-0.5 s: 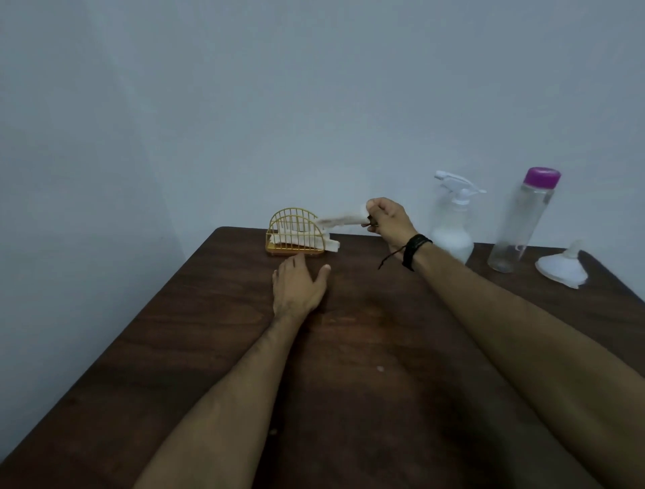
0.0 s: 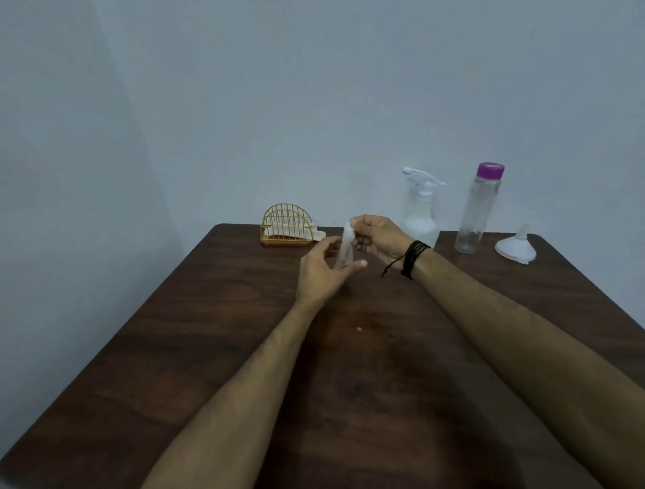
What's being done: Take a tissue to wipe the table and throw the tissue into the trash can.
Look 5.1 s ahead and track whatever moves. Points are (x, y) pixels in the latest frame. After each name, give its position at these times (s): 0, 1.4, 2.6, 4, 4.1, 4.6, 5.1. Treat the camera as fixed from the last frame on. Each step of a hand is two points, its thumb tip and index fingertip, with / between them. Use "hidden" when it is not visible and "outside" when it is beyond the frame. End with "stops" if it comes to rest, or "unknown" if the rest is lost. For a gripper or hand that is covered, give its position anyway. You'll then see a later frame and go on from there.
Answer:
white paper tissue: (346, 246) (368, 321) (365, 336) (372, 366) (398, 356) (382, 341) (395, 320)
left hand: (363, 260)/(343, 241) (326, 292)/(318, 276) (323, 300)/(305, 278) (307, 294)/(300, 276) stops
right hand: (351, 224)/(348, 228) (383, 311)/(372, 297) (362, 336)/(367, 336) (369, 363)/(361, 360) (394, 348)/(386, 348) (373, 346)/(371, 343) (389, 324)/(384, 317)

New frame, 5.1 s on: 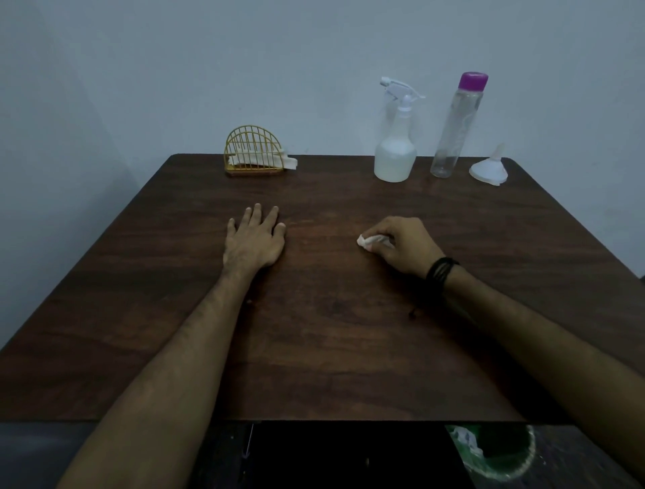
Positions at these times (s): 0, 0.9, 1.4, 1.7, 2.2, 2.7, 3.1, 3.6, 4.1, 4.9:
white paper tissue: (372, 241) (323, 247) (318, 229) (299, 254) (387, 254) (362, 282) (372, 238) (322, 253) (298, 248) (464, 273)
left hand: (281, 223)/(273, 205) (281, 223)/(273, 204) (280, 223)/(273, 204) (279, 223)/(273, 205) (280, 222)/(273, 205) (281, 222)/(273, 205) (280, 222)/(273, 205) (280, 222)/(273, 205) (280, 223)/(273, 205) (338, 238)/(313, 215)
right hand: (367, 246)/(361, 239) (314, 251)/(317, 247) (310, 230)/(312, 222) (293, 257)/(290, 253) (378, 253)/(375, 245) (365, 285)/(351, 279) (368, 242)/(366, 232) (320, 258)/(315, 247) (295, 252)/(288, 247) (463, 274)/(456, 265)

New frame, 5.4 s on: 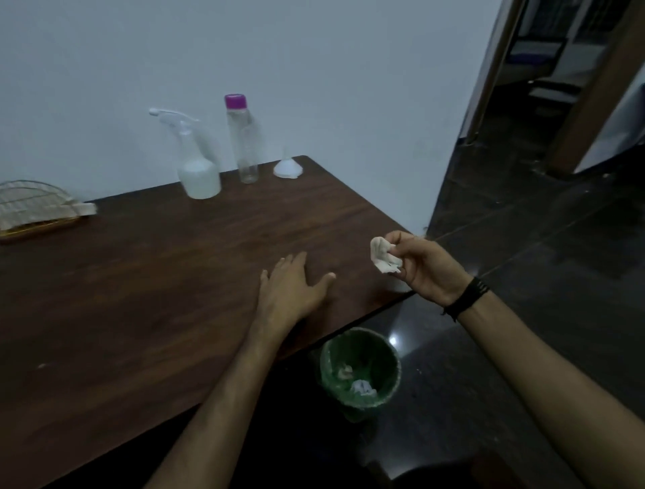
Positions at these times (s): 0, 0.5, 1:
white paper tissue: (384, 256) (417, 358) (371, 369)
left hand: (332, 271)/(303, 251) (402, 374)/(393, 365) (377, 386)/(367, 376)
right hand: (391, 250)/(387, 243) (421, 358)/(417, 352) (378, 364)/(379, 360)

